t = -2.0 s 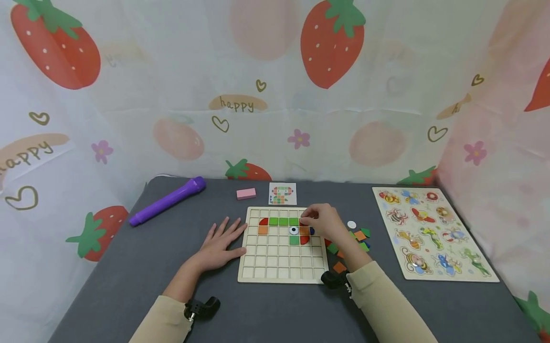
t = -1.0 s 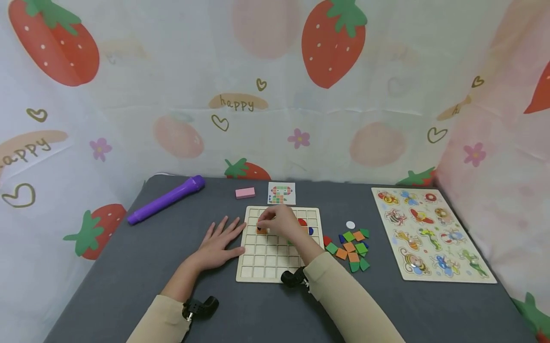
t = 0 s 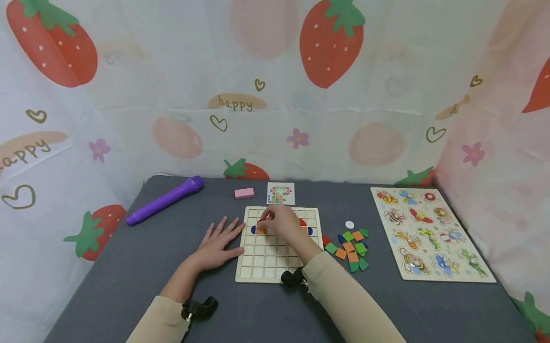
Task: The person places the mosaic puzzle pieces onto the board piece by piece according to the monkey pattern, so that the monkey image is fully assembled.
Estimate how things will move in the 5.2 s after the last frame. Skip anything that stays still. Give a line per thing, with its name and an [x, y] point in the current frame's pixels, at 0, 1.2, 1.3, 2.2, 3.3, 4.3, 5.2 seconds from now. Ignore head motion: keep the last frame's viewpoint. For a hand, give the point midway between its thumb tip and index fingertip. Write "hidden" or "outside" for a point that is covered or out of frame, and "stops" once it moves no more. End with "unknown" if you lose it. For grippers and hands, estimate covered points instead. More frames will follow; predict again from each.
white round eye tile: [349, 225] hidden hidden [347, 224] [317, 216] [273, 229] [271, 230]
right hand: [258, 218] [321, 211] [325, 212] [336, 216] [309, 215] [270, 223] [271, 226]

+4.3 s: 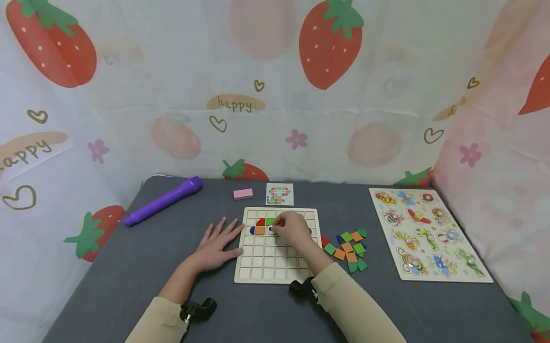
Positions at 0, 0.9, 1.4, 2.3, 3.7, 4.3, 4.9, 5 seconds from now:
light green square tile: [346, 236] [346, 236] [346, 236] hidden [345, 235] [345, 230] [319, 225] [316, 224]
right hand: [269, 224] [270, 226] [279, 223] [319, 230] [338, 232] [337, 230] [314, 223] [310, 221]

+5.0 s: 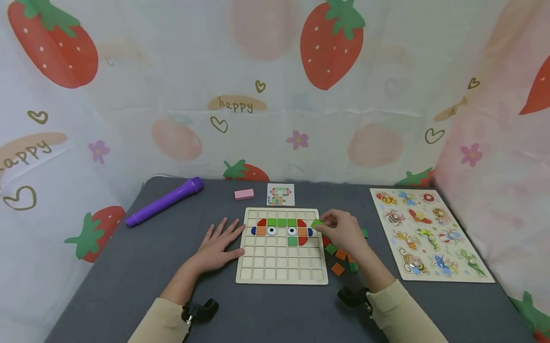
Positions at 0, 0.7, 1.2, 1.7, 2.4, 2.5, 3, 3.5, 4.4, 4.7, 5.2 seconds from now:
light green square tile: [317, 224] [283, 233] [273, 239] stops
red quarter-circle tile: [326, 241] [326, 241] [326, 241] [326, 241] hidden hidden hidden [327, 240] [325, 230] [315, 228] [297, 229]
right hand: [311, 222] [281, 229] [270, 233] [268, 235] [287, 233] [292, 232] [312, 232] [318, 236] [318, 226] [308, 226] [292, 228]

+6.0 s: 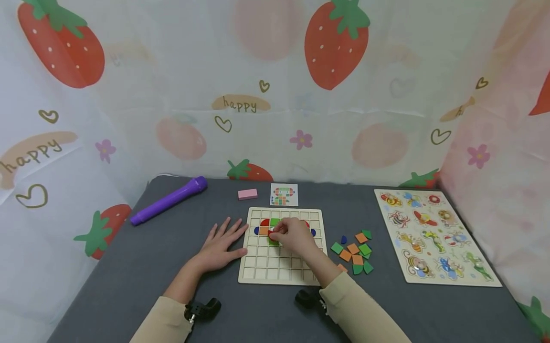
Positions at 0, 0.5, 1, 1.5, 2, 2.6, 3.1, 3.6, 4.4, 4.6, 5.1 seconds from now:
orange square tile: [345, 255] [345, 255] [345, 255] [345, 255] [345, 255] [345, 255] [344, 256] [343, 252] [301, 240] [293, 243] [277, 249]
right hand: [269, 230] [261, 234] [264, 231] [274, 229] [296, 229] [322, 231] [334, 244] [334, 246] [296, 234] [289, 235] [275, 241]

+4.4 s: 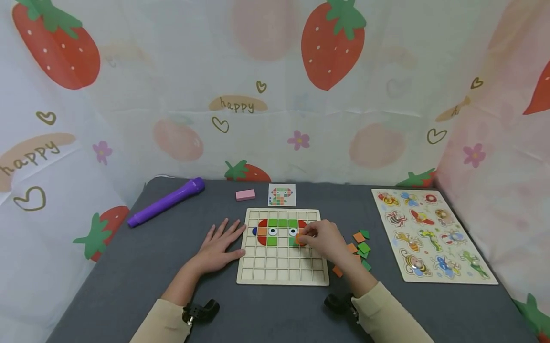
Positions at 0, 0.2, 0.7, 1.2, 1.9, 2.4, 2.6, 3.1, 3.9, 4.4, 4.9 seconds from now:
orange square tile: [299, 240] [291, 243] [275, 249] stops
orange square tile: [338, 271] [338, 271] [338, 271] [338, 271] [338, 271] [338, 271] [338, 271] [339, 270] [334, 256] [317, 250] [296, 246]
right hand: [294, 234] [287, 235] [273, 241] [268, 245] [280, 239] [299, 239] [310, 241] [329, 256] [326, 253] [310, 245] [291, 239]

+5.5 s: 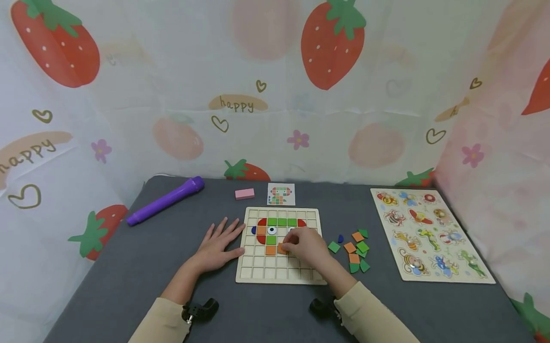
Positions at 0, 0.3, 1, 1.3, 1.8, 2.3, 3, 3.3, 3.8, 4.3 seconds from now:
orange square tile: [350, 248] [350, 248] [350, 248] [349, 247] [349, 246] [347, 246] [330, 237] [316, 236] [289, 252] [281, 262]
right hand: [278, 242] [277, 243] [301, 240] [320, 236] [337, 237] [339, 242] [322, 236] [307, 235] [286, 247] [277, 253]

